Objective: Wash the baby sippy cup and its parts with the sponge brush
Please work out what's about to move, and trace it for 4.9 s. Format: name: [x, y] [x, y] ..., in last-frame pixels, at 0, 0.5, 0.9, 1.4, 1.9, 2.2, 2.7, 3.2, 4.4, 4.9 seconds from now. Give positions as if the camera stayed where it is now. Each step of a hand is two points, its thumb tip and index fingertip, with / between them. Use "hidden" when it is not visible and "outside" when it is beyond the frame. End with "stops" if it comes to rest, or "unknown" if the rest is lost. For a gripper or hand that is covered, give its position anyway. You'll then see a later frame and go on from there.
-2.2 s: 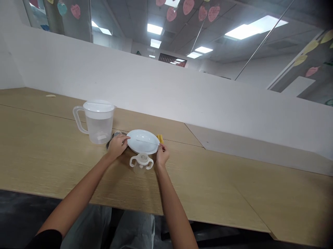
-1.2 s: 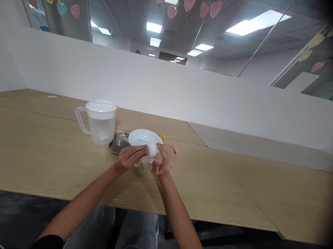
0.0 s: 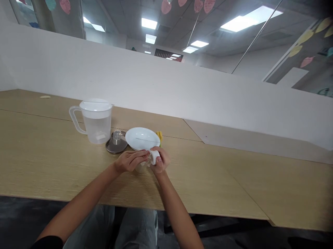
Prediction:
white screw-on lid ring: [155, 156] [155, 155] [155, 155] [163, 144] [146, 152] [141, 152] [141, 151] [142, 152] [145, 152] [145, 150]
translucent silicone nipple: hidden hidden hidden [158, 141] [146, 148] [142, 149] [145, 147] stops
left hand: [143, 160]/[148, 158] [144, 160]/[149, 156] [143, 160]/[149, 156] [145, 159]/[145, 141] [146, 160]/[145, 140] [144, 158]/[143, 139] [146, 158]/[142, 142] [147, 159]/[142, 147] [147, 159]/[144, 137] [146, 160]/[143, 137]
right hand: [158, 157]/[150, 152] [156, 157]/[152, 151] [153, 155]/[152, 149] [159, 145]/[164, 141] [146, 153]/[147, 145] [140, 154]/[140, 146] [146, 150]/[144, 147] [149, 148]/[147, 149] [142, 153]/[145, 140] [140, 150]/[147, 141]

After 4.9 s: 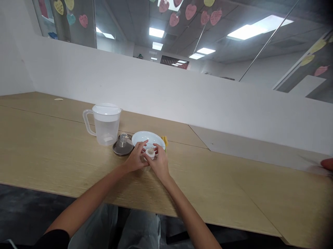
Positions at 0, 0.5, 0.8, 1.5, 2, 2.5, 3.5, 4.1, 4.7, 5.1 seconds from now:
clear dome cap: [123, 140] [127, 140] [125, 140] [124, 139] [151, 148] [151, 150] stops
left hand: [151, 164]/[148, 141] [129, 140]/[129, 135] [128, 142]/[128, 140] [126, 138]/[126, 134] [146, 154]/[149, 144] [148, 156]/[150, 143] [148, 156]/[149, 143] [151, 163]/[148, 142] [151, 163]/[150, 145] [151, 163]/[149, 146]
right hand: [146, 153]/[152, 145] [174, 140]/[168, 142] [175, 143]/[170, 143] [167, 145]/[164, 144] [152, 156]/[154, 143] [152, 156]/[154, 145] [152, 156]/[154, 145] [149, 157]/[153, 145] [150, 155]/[153, 145] [151, 155]/[153, 145]

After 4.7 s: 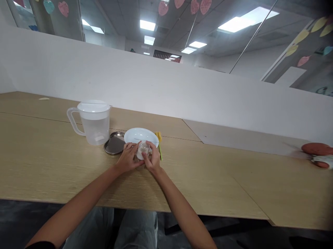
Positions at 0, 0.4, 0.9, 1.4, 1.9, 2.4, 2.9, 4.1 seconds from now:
clear dome cap: [145, 149] [145, 149] [145, 148] [146, 149] [165, 143] [156, 142] [154, 142] [147, 143]
right hand: [143, 153]/[146, 142] [144, 152]/[146, 142] [145, 151]/[146, 142] [143, 153]/[146, 142] [162, 149]/[172, 140] [154, 145]/[155, 137] [155, 144]/[158, 134] [150, 142]/[148, 141]

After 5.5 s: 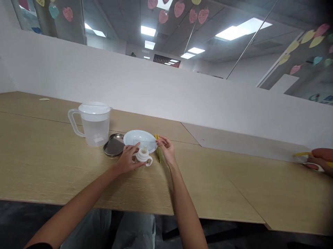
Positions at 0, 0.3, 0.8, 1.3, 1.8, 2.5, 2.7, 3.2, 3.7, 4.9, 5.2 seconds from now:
white screw-on lid ring: [143, 154] [143, 153] [150, 147] [164, 139] [164, 137] [150, 145] [149, 146] [151, 145] [152, 145] [152, 145] [149, 148]
translucent silicone nipple: [144, 150] [144, 148] [152, 144] [171, 137] [170, 137] [150, 143] [149, 144] [153, 144] [154, 144] hidden hidden
right hand: [156, 141]/[157, 137] [140, 159]/[141, 143] [150, 152]/[148, 139] [167, 142]/[165, 134] [165, 139]/[166, 135] [146, 147]/[148, 141] [145, 148]/[147, 142] [147, 146]/[152, 143] [150, 146]/[152, 143] [148, 146]/[151, 140] [146, 146]/[148, 146]

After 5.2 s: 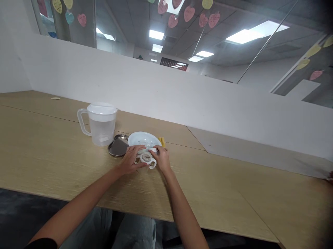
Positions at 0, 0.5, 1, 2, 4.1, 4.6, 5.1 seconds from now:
clear plastic pitcher with white lid: [102, 124] [102, 124] [101, 125] [123, 126] [106, 122] [104, 123] [102, 124]
yellow sponge brush with green handle: [162, 143] [162, 143] [162, 143] [163, 147] [163, 148] [164, 148] [175, 144]
left hand: [147, 164]/[146, 148] [83, 122]/[74, 120] [80, 110]/[84, 119] [132, 108]/[125, 111] [89, 103]/[94, 110] unknown
right hand: [149, 149]/[152, 148] [151, 150]/[148, 153] [155, 148]/[151, 149] [164, 152]/[162, 152] [160, 154]/[161, 153] [162, 156]/[161, 155] [168, 153]/[168, 149]

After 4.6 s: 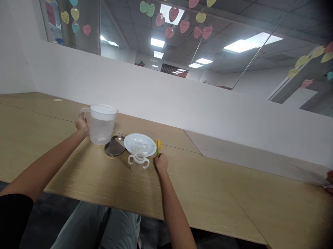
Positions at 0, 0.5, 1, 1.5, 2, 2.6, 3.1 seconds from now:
translucent silicone nipple: hidden hidden hidden hidden hidden [141, 137] [150, 127]
yellow sponge brush with green handle: [158, 149] [168, 146] [167, 143] [167, 142] [167, 142] [165, 140] [155, 136]
right hand: [158, 158]/[157, 157] [164, 155]/[164, 152] [164, 152]/[164, 150] [163, 152]/[164, 149] [163, 152]/[163, 149] [163, 151]/[163, 148] [155, 149]/[154, 145]

